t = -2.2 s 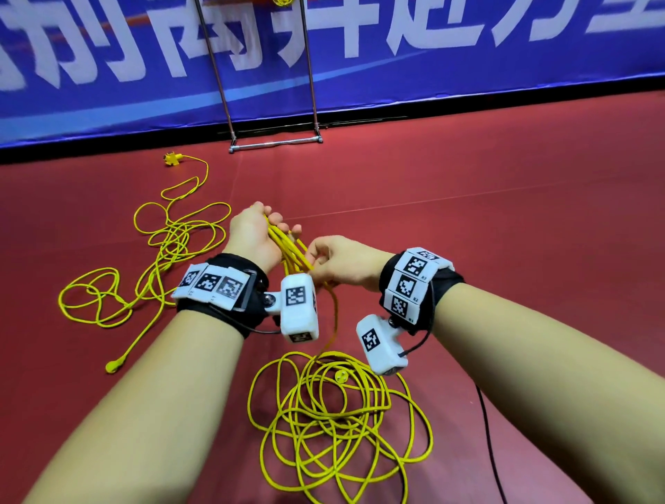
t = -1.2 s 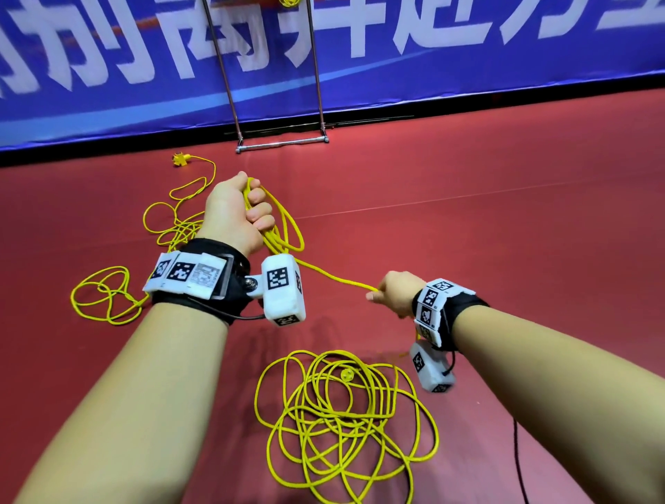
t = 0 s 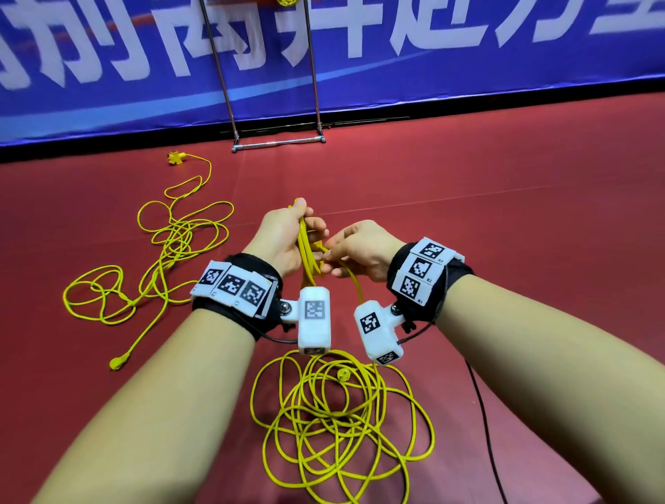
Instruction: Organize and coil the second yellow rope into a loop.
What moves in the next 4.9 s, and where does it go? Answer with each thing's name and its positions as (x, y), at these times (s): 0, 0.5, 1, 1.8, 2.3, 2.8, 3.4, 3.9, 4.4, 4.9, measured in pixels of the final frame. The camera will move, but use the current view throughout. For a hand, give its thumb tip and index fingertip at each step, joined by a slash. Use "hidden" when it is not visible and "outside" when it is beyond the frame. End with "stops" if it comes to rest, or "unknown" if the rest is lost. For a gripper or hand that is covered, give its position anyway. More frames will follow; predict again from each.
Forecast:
long yellow rope: (308, 255) (280, 243) (287, 250) (302, 263) (304, 262) (298, 258) (268, 242) (264, 223) (275, 233) (301, 241)
left hand: (300, 199)/(312, 212) (250, 194)/(263, 200) (268, 192)/(276, 204) (289, 197)/(306, 218) (300, 205)/(311, 232) (295, 220)/(297, 228) (242, 198)/(239, 201) (225, 170)/(219, 179) (254, 171)/(251, 180) (305, 187)/(310, 202)
right hand: (331, 257)/(330, 249) (329, 285)/(326, 286) (340, 235)/(334, 232) (331, 231)/(322, 221) (320, 238)/(315, 227) (312, 261)/(291, 228) (322, 299)/(320, 296) (358, 294)/(363, 305) (360, 265)/(351, 257) (337, 259)/(329, 245)

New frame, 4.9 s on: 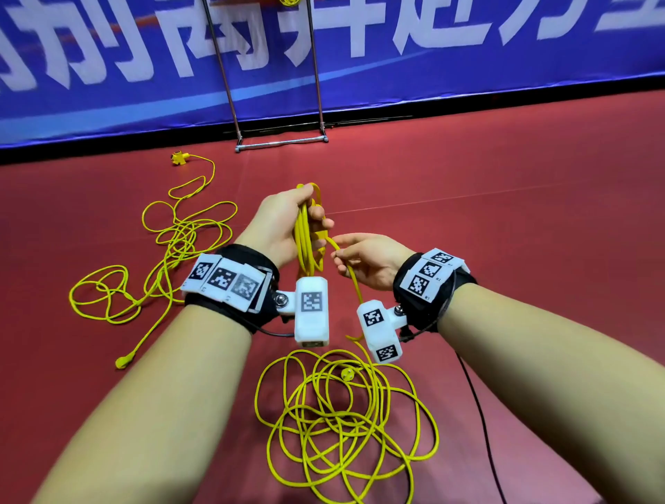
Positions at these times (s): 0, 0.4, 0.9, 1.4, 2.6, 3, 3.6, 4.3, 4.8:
long yellow rope: (306, 241) (311, 250) (304, 253) (275, 253) (309, 266) (309, 268) (305, 261) (262, 237) (266, 234)
left hand: (310, 187)/(314, 203) (310, 201)/(318, 216) (287, 203)/(291, 204) (269, 202)/(270, 212) (310, 217)/(317, 238) (300, 215)/(320, 236) (293, 217)/(302, 230) (222, 199)/(234, 203) (229, 180)/(238, 187)
right hand: (341, 259)/(334, 245) (335, 260)/(326, 245) (329, 265)/(329, 253) (344, 239)/(347, 241) (342, 222)/(337, 212) (320, 241)/(310, 233) (313, 248)/(311, 241) (331, 303)/(333, 303) (356, 299)/(369, 321)

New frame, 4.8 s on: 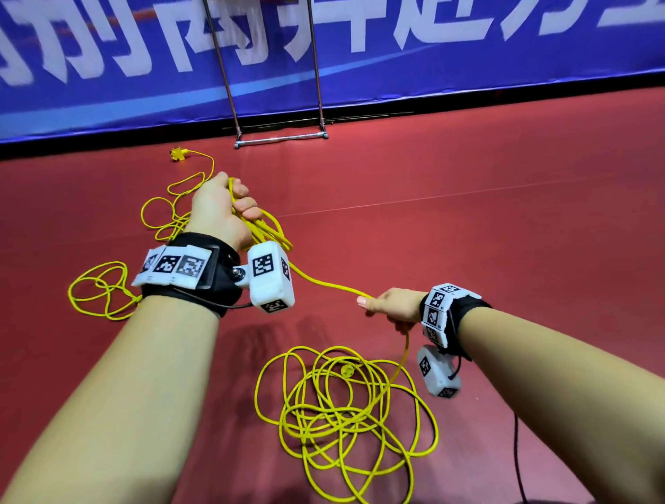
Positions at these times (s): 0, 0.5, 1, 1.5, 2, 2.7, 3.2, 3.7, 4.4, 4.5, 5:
long yellow rope: (266, 231) (289, 235) (302, 255) (311, 268) (312, 271) (301, 271) (315, 275) (316, 279) (258, 234) (255, 233) (287, 233)
left hand: (229, 176)/(238, 184) (272, 180)/(281, 197) (303, 202)/(306, 216) (324, 223)/(329, 235) (310, 224)/(313, 231) (300, 217)/(304, 232) (308, 234)/(322, 247) (313, 240)/(320, 250) (234, 205)/(237, 206) (231, 203)/(234, 204) (263, 186)/(262, 190)
right hand: (356, 297)/(370, 318) (373, 271)/(371, 273) (364, 258)/(357, 254) (342, 254)/(333, 251) (338, 270)/(331, 262) (344, 228)/(346, 230) (342, 261)/(321, 247) (325, 262)/(315, 255) (331, 325)/(323, 330) (332, 328)/(327, 335) (346, 324)/(353, 335)

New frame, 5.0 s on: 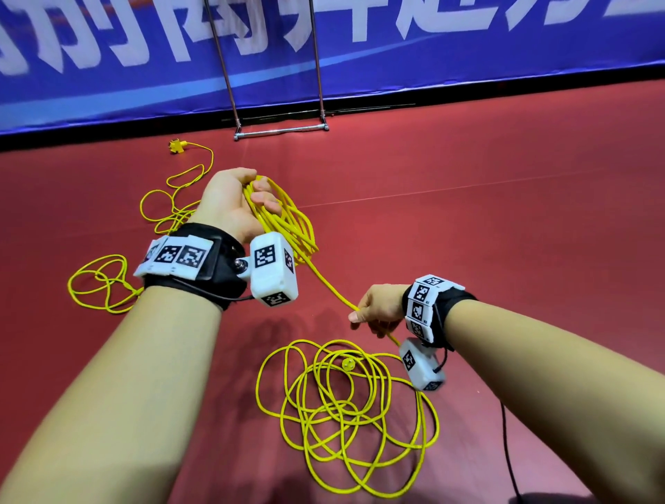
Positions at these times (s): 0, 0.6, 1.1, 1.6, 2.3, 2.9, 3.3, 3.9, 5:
long yellow rope: (288, 224) (319, 236) (325, 261) (324, 266) (306, 255) (289, 256) (310, 272) (321, 274) (281, 244)
left hand: (263, 176)/(262, 180) (316, 195)/(317, 202) (337, 223)/(339, 234) (332, 232)/(334, 242) (293, 216)/(296, 221) (282, 216)/(287, 223) (313, 227)/(315, 238) (318, 227)/(331, 245) (258, 210)/(262, 213)
right hand: (347, 317)/(354, 329) (376, 279)/(371, 270) (354, 269)/(345, 260) (348, 240)/(342, 246) (328, 269)/(327, 266) (363, 235)/(358, 246) (354, 240)/(357, 229) (340, 255)/(328, 244) (306, 266)/(308, 270)

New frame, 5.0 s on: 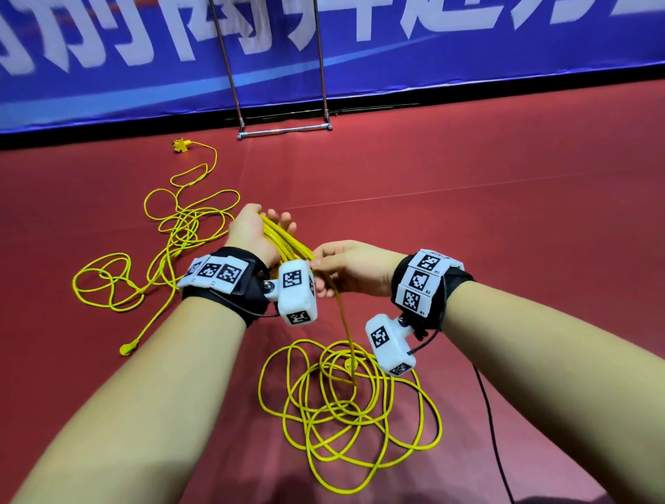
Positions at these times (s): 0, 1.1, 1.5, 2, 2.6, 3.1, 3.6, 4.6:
long yellow rope: (286, 243) (298, 226) (307, 228) (288, 216) (316, 237) (313, 257) (321, 263) (328, 273)
left hand: (263, 209)/(266, 212) (281, 174)/(277, 181) (295, 178)/(293, 186) (272, 167)/(266, 173) (318, 199)/(314, 205) (321, 210)/(319, 217) (337, 226)/(340, 239) (341, 239)/(346, 248)
right hand: (310, 266)/(313, 270) (366, 304)/(374, 310) (371, 300)/(373, 299) (405, 318)/(411, 325) (381, 264)/(372, 263) (359, 256)/(355, 248) (352, 257)/(342, 247) (352, 218)/(351, 225)

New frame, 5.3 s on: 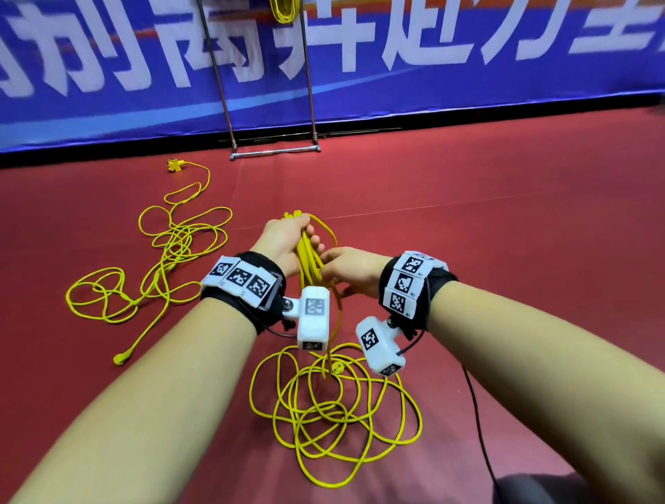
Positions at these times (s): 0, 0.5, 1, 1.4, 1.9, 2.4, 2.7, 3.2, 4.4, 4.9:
long yellow rope: (309, 258) (284, 243) (261, 226) (247, 223) (256, 232) (271, 235) (289, 247) (302, 263) (304, 262) (298, 265)
left hand: (306, 219)/(311, 226) (263, 200)/(268, 203) (234, 187)/(239, 189) (225, 184)/(225, 185) (231, 185)/(223, 189) (257, 194)/(249, 197) (279, 206)/(276, 209) (296, 222)/(296, 230) (304, 225)/(313, 229) (298, 227)/(305, 228)
right hand: (326, 282)/(316, 274) (303, 260)/(302, 259) (321, 273)/(321, 274) (324, 302)/(322, 307) (343, 300)/(341, 304) (347, 287)/(360, 294) (350, 273)/(366, 275) (358, 263)/(346, 258) (332, 254)/(330, 255) (329, 259)/(321, 252)

